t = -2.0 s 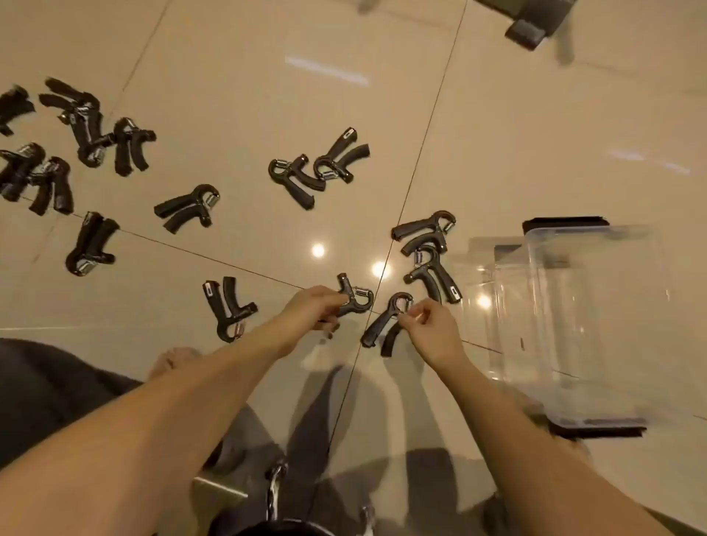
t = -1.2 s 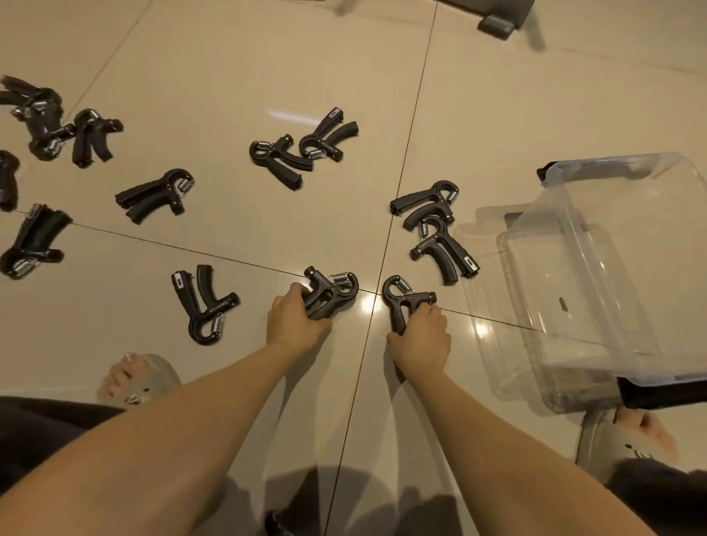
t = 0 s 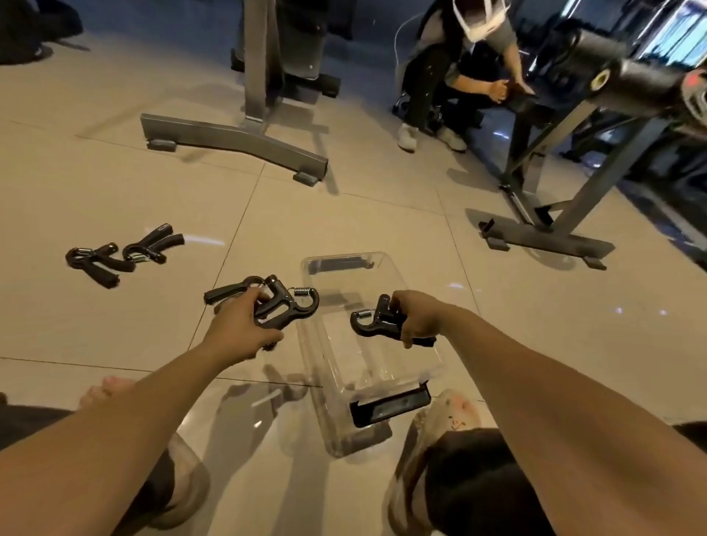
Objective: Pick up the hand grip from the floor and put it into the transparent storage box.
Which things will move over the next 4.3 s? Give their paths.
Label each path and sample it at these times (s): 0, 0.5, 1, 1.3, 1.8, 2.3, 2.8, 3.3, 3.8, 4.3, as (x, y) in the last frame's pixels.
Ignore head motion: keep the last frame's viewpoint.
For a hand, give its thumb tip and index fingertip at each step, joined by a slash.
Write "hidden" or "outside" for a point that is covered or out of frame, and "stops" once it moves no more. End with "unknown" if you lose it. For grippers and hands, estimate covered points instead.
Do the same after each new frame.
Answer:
black hand grip: (384, 323) (363, 368) (356, 383) (357, 384) (363, 369) stops
black hand grip: (284, 305) (334, 283) (345, 280) (346, 280) (348, 262) (364, 278) (359, 266) (361, 297) (355, 348) (353, 347)
transparent storage box: (365, 340) (365, 340) (365, 340) (365, 340) (365, 340) (365, 340) (365, 340) (367, 342) (374, 338) (378, 333)
left hand: (281, 336)/(273, 305) (331, 310)/(323, 282) (339, 303)/(331, 276) (340, 303)/(333, 275) (346, 284)/(335, 257) (352, 266)/(352, 254) (346, 263)/(339, 257) (325, 282)/(312, 265) (332, 292)/(319, 262) (337, 287)/(325, 260)
right hand: (402, 346)/(394, 314) (385, 383)/(368, 359) (373, 386)/(358, 375) (371, 380)/(356, 370) (369, 260)/(364, 264) (374, 251)/(367, 250) (358, 275)/(360, 268) (366, 309)/(363, 294) (369, 349)/(359, 337) (372, 347)/(360, 338)

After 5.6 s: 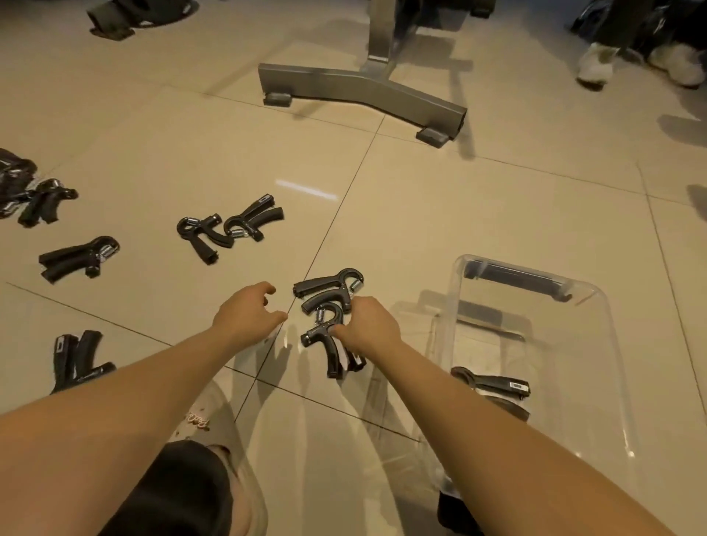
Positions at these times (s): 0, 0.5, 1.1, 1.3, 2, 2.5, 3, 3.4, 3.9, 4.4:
black hand grip: (330, 337) (334, 327) (343, 325) (343, 302) (538, 308) (501, 338) (479, 339) (477, 338) (514, 337) (514, 337)
black hand grip: (331, 288) (333, 285) (324, 273) (321, 243) (444, 218) (485, 283) (468, 280) (471, 278) (499, 251) (571, 208)
left hand: (287, 312)/(273, 288) (313, 297)/(306, 272) (321, 291)/(308, 271) (322, 266)/(300, 247) (432, 237)/(418, 199) (464, 293)/(462, 257) (450, 292)/(455, 258) (455, 290)/(457, 256) (481, 267)/(483, 227) (567, 230)/(557, 168)
right hand: (332, 328)/(347, 319) (352, 360)/(358, 330) (362, 346)/(367, 324) (358, 321)/(366, 299) (528, 329)/(524, 285) (508, 351)/(506, 331) (501, 362)/(493, 338) (498, 356)/(491, 336) (553, 211)/(522, 238) (613, 168)/(590, 183)

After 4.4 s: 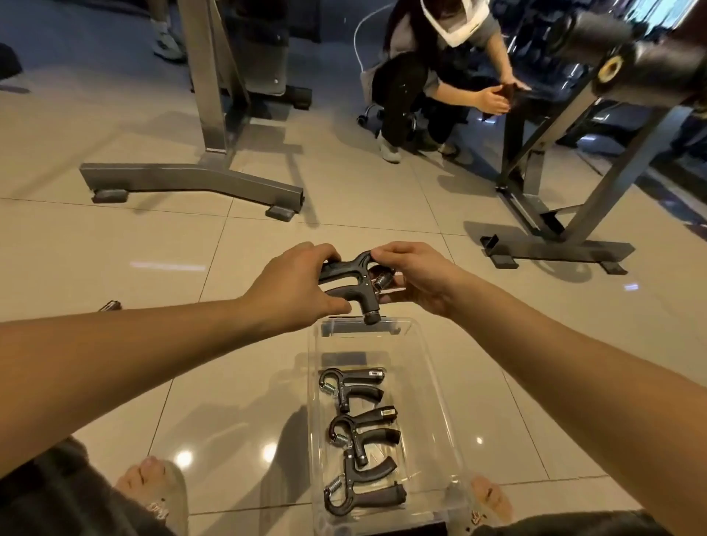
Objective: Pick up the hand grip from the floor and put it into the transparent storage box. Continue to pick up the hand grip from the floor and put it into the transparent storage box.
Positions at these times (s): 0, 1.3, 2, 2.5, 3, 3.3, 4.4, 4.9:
black hand grip: (358, 283) (362, 333) (358, 324) (347, 381) (342, 384) (341, 384) hidden hidden
black hand grip: (110, 306) (110, 306) (110, 306) (110, 306) (110, 306) (110, 306) (110, 306) (75, 330)
left hand: (354, 302)/(341, 260) (347, 307)/(348, 277) (338, 312)/(329, 312) (320, 408)/(313, 343) (320, 404)/(320, 332) (318, 405)/(316, 332) (2, 361)/(7, 323) (44, 356)/outside
right hand: (372, 254)/(367, 263) (364, 318)/(357, 318) (371, 339)/(366, 305) (366, 387)/(359, 365) (362, 392)/(352, 371) (362, 390)/(352, 372) (114, 324)/(111, 309) (109, 328)/(96, 315)

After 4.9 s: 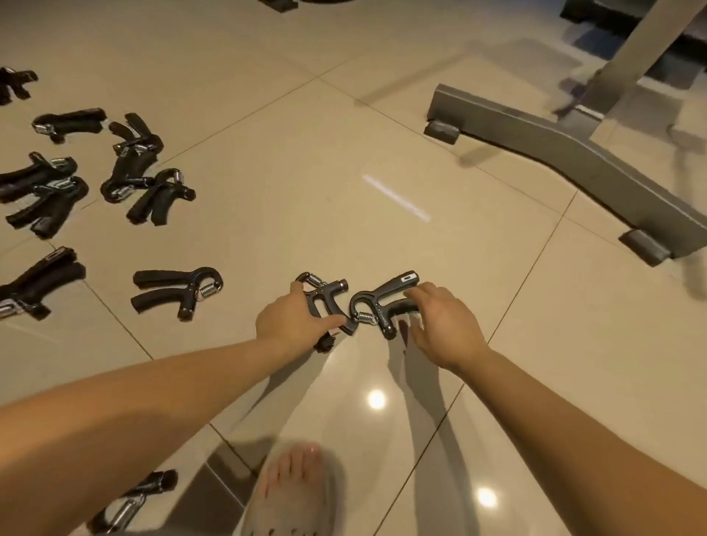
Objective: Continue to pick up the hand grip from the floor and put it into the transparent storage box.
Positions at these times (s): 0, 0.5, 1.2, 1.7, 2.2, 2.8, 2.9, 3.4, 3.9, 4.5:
black hand grip: (383, 304) (383, 319) (571, 373) outside outside outside outside outside stops
black hand grip: (325, 306) (331, 286) (457, 330) outside outside outside outside outside outside outside
left hand: (348, 316)/(306, 296) (342, 312)/(311, 282) (457, 354)/(439, 309) outside outside outside outside outside outside outside
right hand: (414, 323)/(406, 295) (394, 332)/(400, 303) (574, 403)/(600, 358) outside outside outside outside outside outside outside

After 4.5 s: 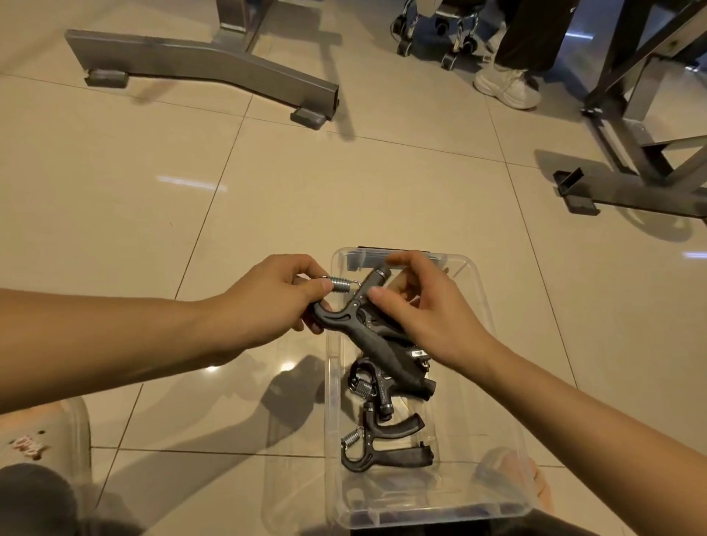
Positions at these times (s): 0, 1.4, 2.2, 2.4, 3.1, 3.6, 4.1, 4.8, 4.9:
black hand grip: (361, 320) (372, 446) (387, 448) stops
left hand: (327, 282)/(329, 292) (341, 418)/(340, 292) (295, 418)/(300, 309) (167, 406)/(184, 308) outside outside outside outside outside
right hand: (370, 288)/(380, 266) (389, 462)/(385, 425) (384, 411)/(385, 381) (285, 381)/(301, 337) outside outside outside outside outside

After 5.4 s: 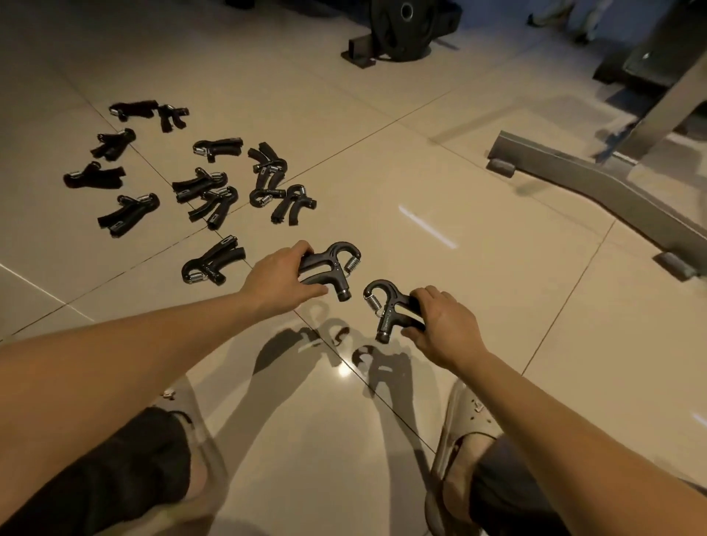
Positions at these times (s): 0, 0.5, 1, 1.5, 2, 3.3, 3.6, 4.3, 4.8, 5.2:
black hand grip: (392, 308) (668, 507) hidden hidden outside outside hidden hidden hidden hidden
black hand grip: (329, 267) (475, 355) outside outside outside outside outside outside outside outside
left hand: (328, 288)/(313, 260) (459, 393)/(432, 324) outside outside outside outside outside outside outside outside
right hand: (401, 328)/(411, 304) (588, 426)/(598, 377) outside outside outside outside outside outside outside outside

